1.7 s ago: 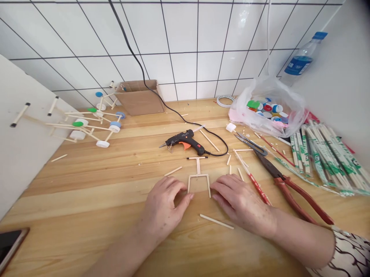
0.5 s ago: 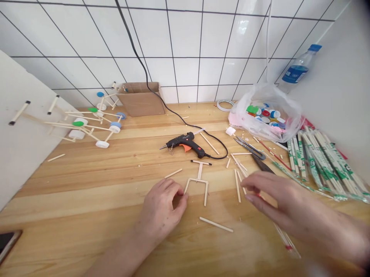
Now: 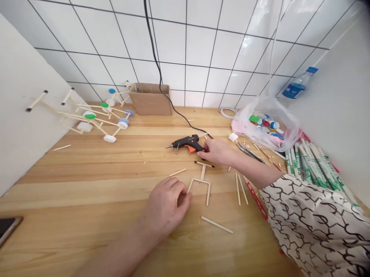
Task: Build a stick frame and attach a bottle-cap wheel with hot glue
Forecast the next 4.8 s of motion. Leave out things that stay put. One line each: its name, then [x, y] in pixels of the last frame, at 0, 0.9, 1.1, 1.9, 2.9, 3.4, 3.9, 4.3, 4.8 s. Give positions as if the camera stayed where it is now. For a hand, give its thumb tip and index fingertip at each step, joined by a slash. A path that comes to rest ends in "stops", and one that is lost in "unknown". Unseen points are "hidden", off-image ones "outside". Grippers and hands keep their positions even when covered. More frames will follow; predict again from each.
black hot glue gun: [190, 142] [232, 133] [229, 151] [228, 167] stops
right hand: [199, 153]/[206, 154] [241, 143]/[243, 145] [241, 162]/[243, 154] [236, 179]/[231, 174] [234, 181]/[235, 180] [234, 181]/[231, 177] [235, 181]/[235, 180] stops

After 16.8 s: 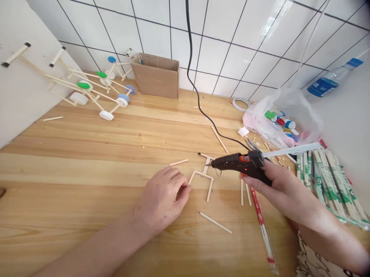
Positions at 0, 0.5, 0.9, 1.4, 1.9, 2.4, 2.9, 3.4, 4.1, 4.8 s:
black hot glue gun: [242, 162] [253, 126] [208, 117] [185, 117] [186, 120] stops
left hand: [184, 185]/[184, 192] [188, 185]/[184, 192] [189, 186]/[185, 193] [187, 187]/[184, 193] [186, 192]/[184, 194] [187, 191]/[184, 194] [187, 188]/[184, 193] [187, 185]/[185, 191] [188, 185]/[188, 190] [192, 190]/[192, 193]
right hand: [245, 178]/[240, 171] [255, 140]/[251, 141] [209, 126]/[210, 128] [189, 121]/[192, 119] [215, 152]/[210, 153] [228, 192]/[221, 193] [222, 197]/[215, 196] [222, 199]/[212, 195] [238, 188]/[229, 187] [245, 178]/[237, 177]

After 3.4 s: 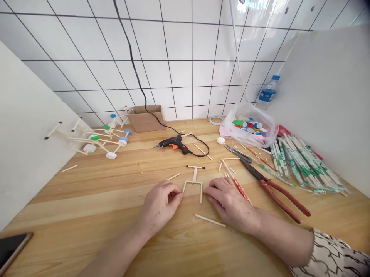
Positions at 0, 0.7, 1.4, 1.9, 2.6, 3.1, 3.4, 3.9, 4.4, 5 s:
white bottle-cap wheel with axle: [221, 140] [221, 140] [221, 140] [221, 140] [221, 140] [220, 140] [220, 140] [203, 183] [196, 197] [194, 198]
left hand: [180, 193]/[180, 200] [181, 192]/[182, 198] [184, 195]/[185, 199] [186, 188]/[186, 191] [182, 183]/[183, 185] [182, 188]/[184, 189] [181, 187]/[183, 191] [182, 186]/[184, 186] stops
right hand: [211, 196]/[203, 196] [220, 183]/[214, 185] [228, 175]/[222, 177] [228, 172]/[222, 174] [232, 157]/[229, 157] [221, 138]/[222, 135] [215, 140]/[216, 137] [199, 187]/[194, 175] [196, 206]/[186, 192] [196, 207]/[186, 192]

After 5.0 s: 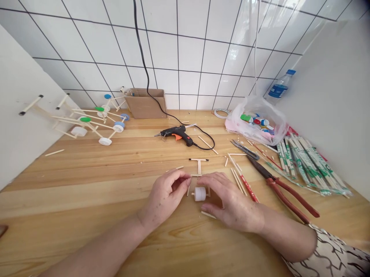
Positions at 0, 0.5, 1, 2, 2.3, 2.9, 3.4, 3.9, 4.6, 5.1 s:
left hand: [189, 180]/[192, 180] [188, 181]/[191, 180] [189, 182]/[191, 182] [190, 175]/[190, 178] [192, 181]/[189, 186] [190, 182]/[189, 188] [190, 180]/[188, 186] [195, 177]/[192, 175] [195, 176]/[193, 173] [193, 190]/[194, 193]
right hand: [205, 204]/[195, 187] [211, 189]/[207, 183] [215, 184]/[211, 187] [207, 184]/[215, 190] [207, 183]/[213, 189] [208, 183]/[213, 189] [209, 183]/[212, 188] [209, 183]/[212, 187] [212, 185]/[212, 190] [211, 188]/[214, 195]

